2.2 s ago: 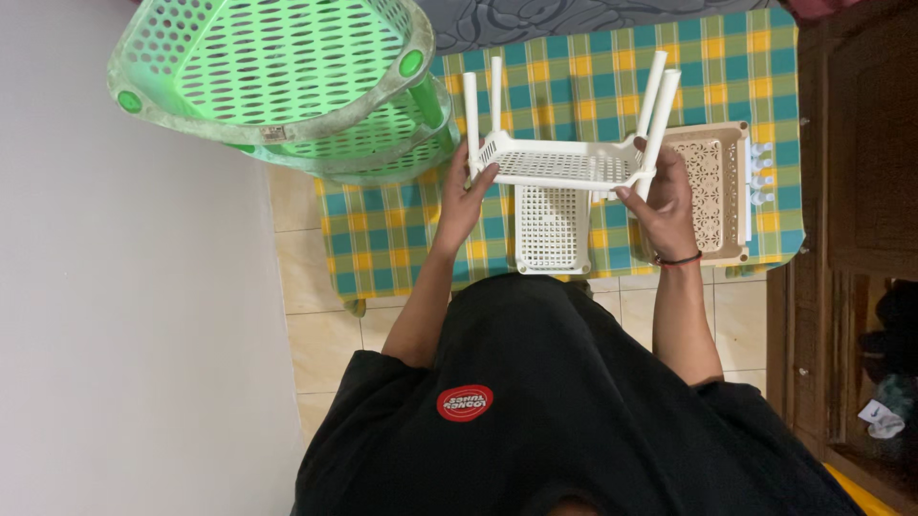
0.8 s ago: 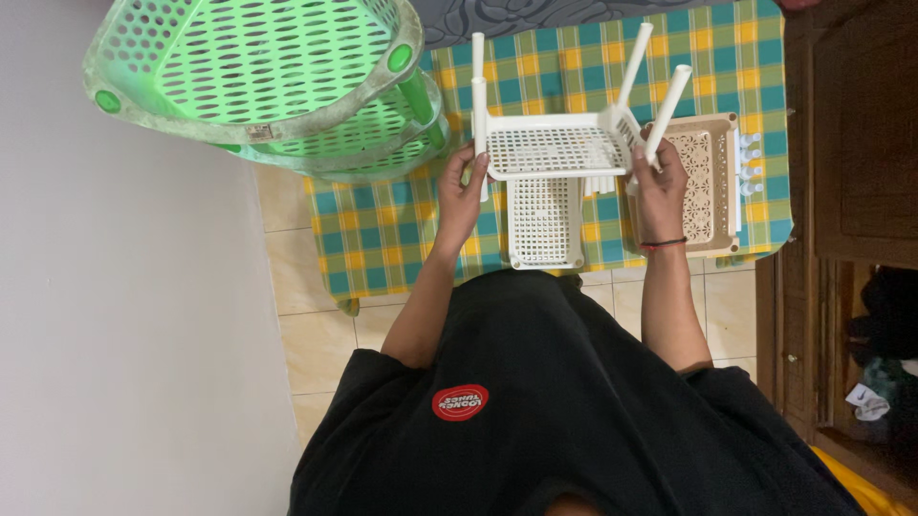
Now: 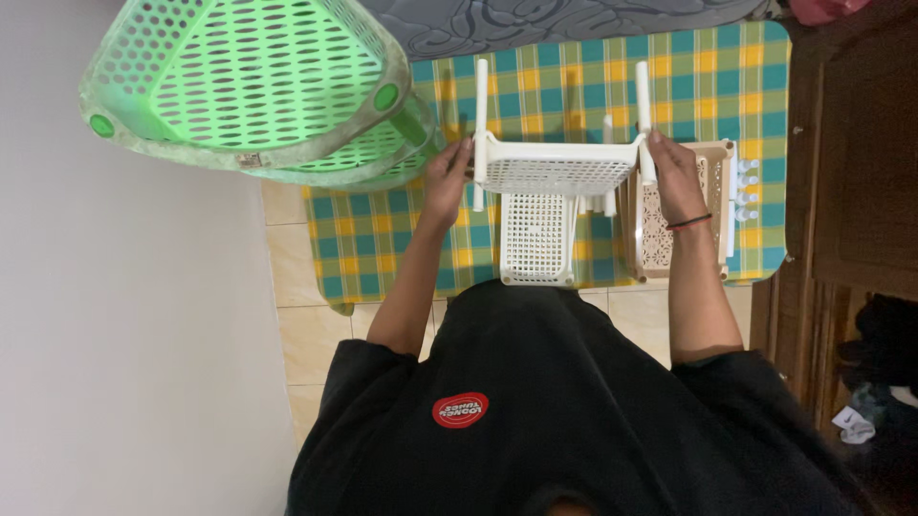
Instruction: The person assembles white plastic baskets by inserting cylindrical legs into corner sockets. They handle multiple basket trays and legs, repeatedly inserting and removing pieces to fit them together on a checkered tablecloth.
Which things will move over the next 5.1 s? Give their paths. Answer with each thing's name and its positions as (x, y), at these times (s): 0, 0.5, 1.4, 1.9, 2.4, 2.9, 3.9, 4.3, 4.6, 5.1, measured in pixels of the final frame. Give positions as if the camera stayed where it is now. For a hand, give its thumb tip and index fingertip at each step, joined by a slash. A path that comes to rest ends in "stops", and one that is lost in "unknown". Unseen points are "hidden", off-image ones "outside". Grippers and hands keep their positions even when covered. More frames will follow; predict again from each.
white basket tray with legs: (559, 165) (560, 138) (533, 93) (517, 110) stops
white perforated basket tray: (538, 235) (538, 235) (538, 235) (538, 235) (533, 226) (546, 224) (536, 224) (519, 209) (539, 185) (546, 193)
left hand: (468, 144)/(478, 138) (468, 119)/(483, 116) (492, 130)/(473, 100) (498, 175)/(460, 158) (508, 228)/(502, 212) (511, 245)/(503, 223) (448, 266)/(453, 239) (475, 271)/(446, 233) (488, 259)/(468, 224) (500, 257)/(479, 227)
right hand: (656, 135)/(638, 130) (648, 98)/(628, 103) (587, 115)/(592, 102) (592, 145)/(604, 123) (564, 216)/(576, 197) (578, 229)/(591, 203) (591, 242)/(610, 218) (589, 247)/(605, 234) (602, 245)/(625, 232) (619, 246)/(647, 221)

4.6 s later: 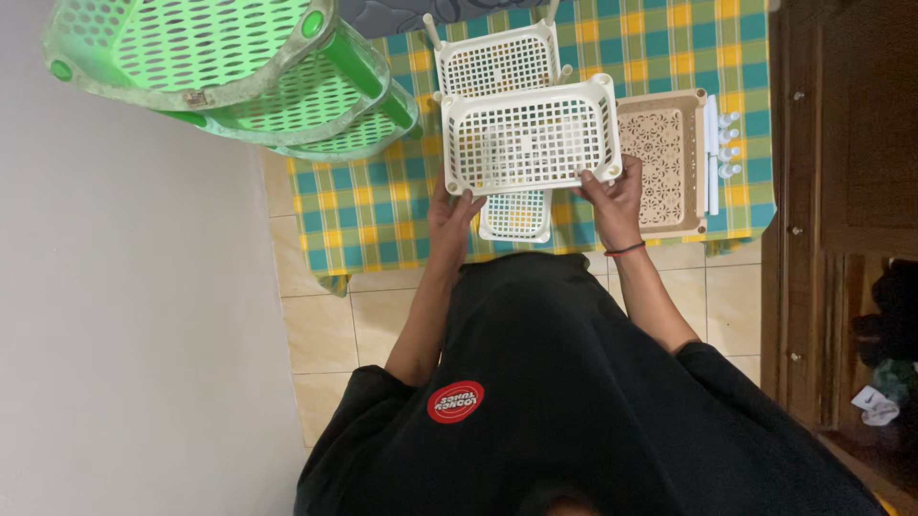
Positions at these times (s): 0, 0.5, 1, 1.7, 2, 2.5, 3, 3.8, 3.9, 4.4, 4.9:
white perforated basket tray: (529, 139) (544, 142) (561, 159) (569, 157) (580, 158) (568, 138) (584, 143) (563, 153) (562, 160) (572, 164) (555, 143)
left hand: (469, 193)/(449, 162) (480, 189)/(459, 162) (513, 189)/(464, 162) (582, 175)/(577, 141) (545, 182)/(535, 159) (556, 188)/(510, 137) (568, 180)/(561, 140) (495, 172)/(468, 145) (497, 172)/(465, 142) (507, 173)/(474, 149) (462, 161)/(480, 156)
right hand: (585, 173)/(608, 159) (601, 170)/(628, 141) (618, 159)/(646, 132) (603, 174)/(634, 137) (625, 170)/(650, 126) (597, 178)/(597, 160) (587, 180)/(586, 159) (630, 152)/(651, 102) (630, 144)/(648, 102) (648, 138)/(644, 121) (641, 130)/(633, 111)

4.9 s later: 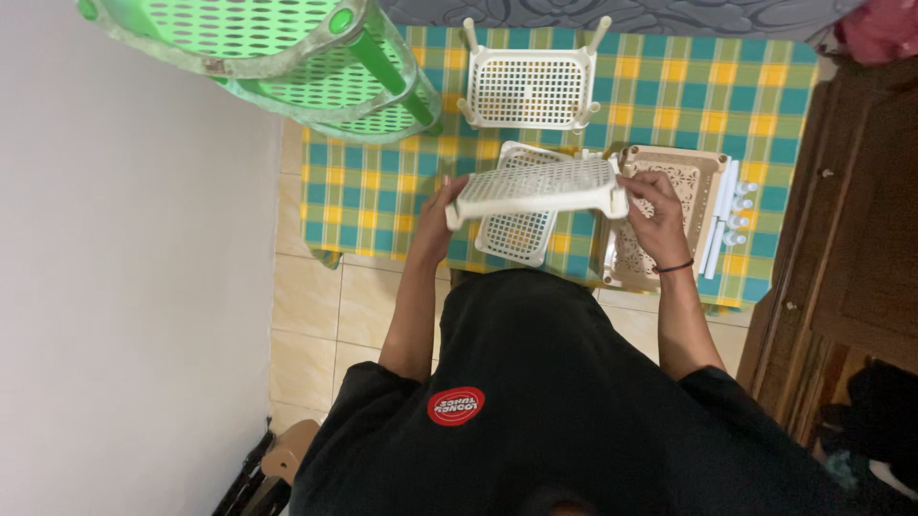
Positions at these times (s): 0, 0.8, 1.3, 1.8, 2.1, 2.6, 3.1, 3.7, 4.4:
white basket tray with legs: (528, 90) hidden hidden hidden hidden hidden (481, 51) (487, 55) (484, 64)
white perforated basket tray: (538, 189) (541, 50) (543, 41) (540, 43) (538, 36) (538, 38) (550, 11) (554, 1) (539, 9)
left hand: (444, 181)/(468, 180) (458, 85)/(460, 74) (470, 65)/(475, 60) (465, 69)/(469, 64) (460, 74)/(466, 60) (476, 103)/(474, 91) (499, 93)/(499, 75) (523, 79)/(526, 52) (523, 78)/(526, 51)
right hand: (623, 200)/(619, 180) (612, 82)/(616, 72) (616, 60)/(613, 52) (610, 64)/(613, 61) (610, 58)/(620, 49) (477, 92)/(469, 57) (505, 67)/(495, 40) (534, 36)/(532, 10) (534, 43)/(529, 20)

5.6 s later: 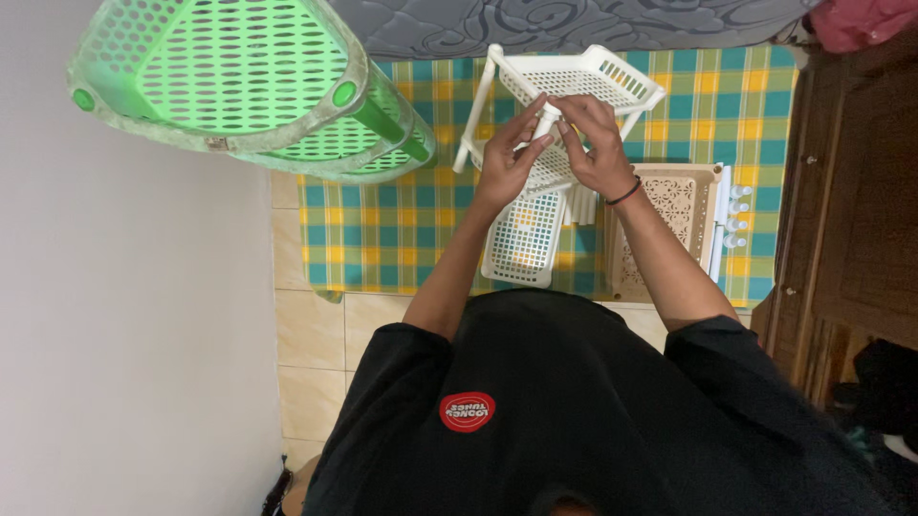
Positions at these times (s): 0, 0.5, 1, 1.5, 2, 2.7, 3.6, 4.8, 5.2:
white basket tray with legs: (538, 161) (543, 160) (545, 160) (541, 178) (538, 185) (518, 187) (519, 191) (549, 193) (555, 185)
white perforated basket tray: (574, 86) (572, 89) (564, 89) (551, 105) (543, 110) (527, 112) (530, 116) (547, 109) (557, 102)
left hand: (550, 141)/(542, 99) (540, 144)/(531, 105) (498, 139)/(485, 100) (475, 135)/(463, 102) (472, 140)/(459, 109) (546, 152)/(533, 113) (571, 147)/(572, 125) (544, 149)/(551, 119) (523, 145)/(528, 117)
right hand: (562, 125)/(552, 99) (616, 132)/(663, 83) (629, 143)/(675, 100) (616, 141)/(646, 96) (603, 147)/(624, 102) (569, 157)/(587, 115) (565, 159)/(579, 122) (625, 152)/(665, 99) (610, 153)/(644, 91)

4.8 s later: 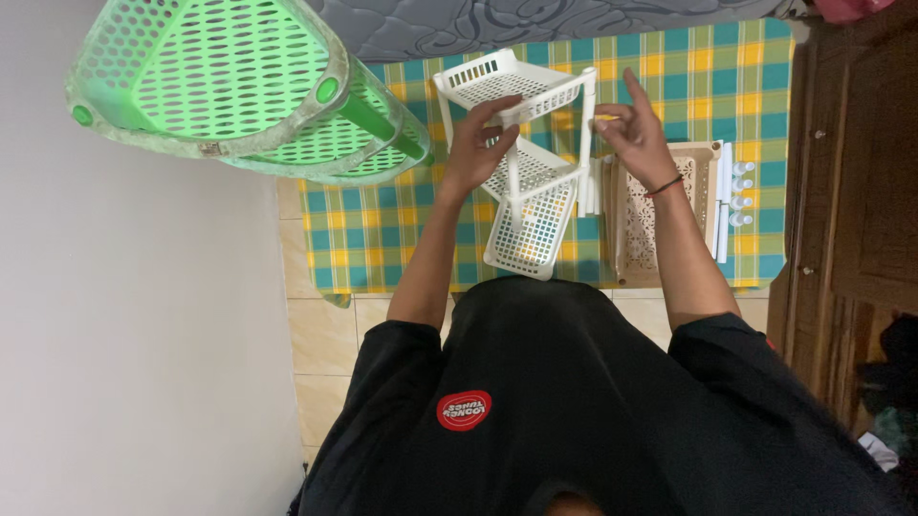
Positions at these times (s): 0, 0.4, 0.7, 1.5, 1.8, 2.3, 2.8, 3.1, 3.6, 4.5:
white basket tray with legs: (525, 172) (531, 165) (531, 175) (539, 172) (540, 168) (547, 163) (544, 170) (546, 179) (539, 189) (566, 181)
white perforated basket tray: (514, 89) (524, 81) (525, 95) (533, 90) (533, 87) (534, 83) (536, 88) (551, 89) (545, 93) (566, 86)
left hand: (515, 128)/(519, 98) (495, 127)/(497, 99) (491, 132)/(488, 103) (503, 138)/(494, 101) (503, 137)/(495, 107) (504, 133)/(492, 103) (501, 135)/(493, 110) (534, 143)/(512, 100) (552, 133)/(533, 103) (480, 139)/(474, 105)
right hand: (598, 127)/(632, 71) (581, 128)/(608, 63) (576, 134)/(587, 77) (580, 129)/(589, 80) (581, 128)/(588, 83) (585, 122)/(606, 67) (581, 127)/(591, 77) (566, 133)/(581, 81) (543, 154)/(545, 99) (660, 109)/(703, 40)

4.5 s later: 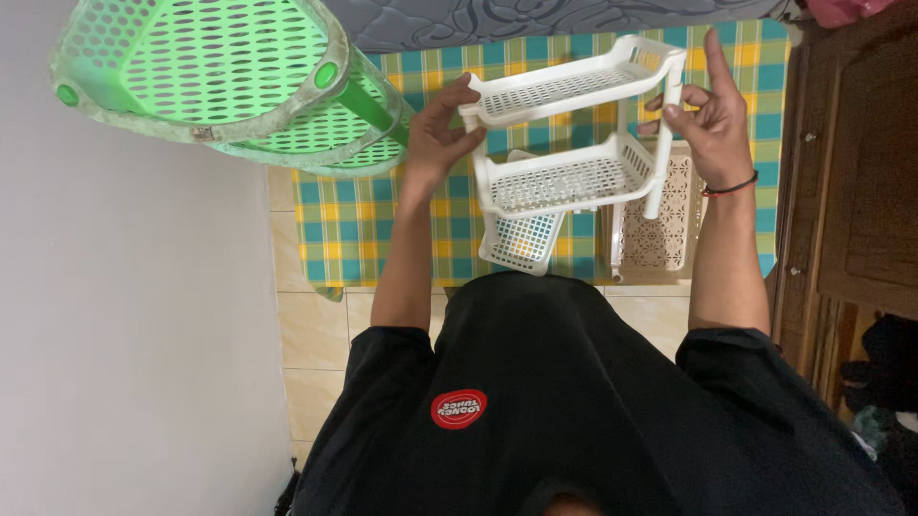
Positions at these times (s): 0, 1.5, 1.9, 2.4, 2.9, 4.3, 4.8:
white basket tray with legs: (567, 179) (539, 153) (537, 156) (558, 159) (565, 193) (545, 182) (536, 140)
white perforated basket tray: (569, 83) (535, 79) (536, 81) (561, 79) (579, 107) (547, 92) (537, 74)
left hand: (482, 134)/(477, 99) (460, 124)/(437, 82) (482, 137)/(421, 102) (583, 176)/(530, 104) (556, 167)/(537, 107) (459, 132)/(445, 103) (438, 134)/(446, 119)
right hand: (662, 109)/(708, 40) (608, 127)/(615, 91) (595, 133)/(603, 95) (550, 145)/(559, 98) (549, 156)/(566, 96) (627, 156)/(630, 134) (601, 148)/(610, 130)

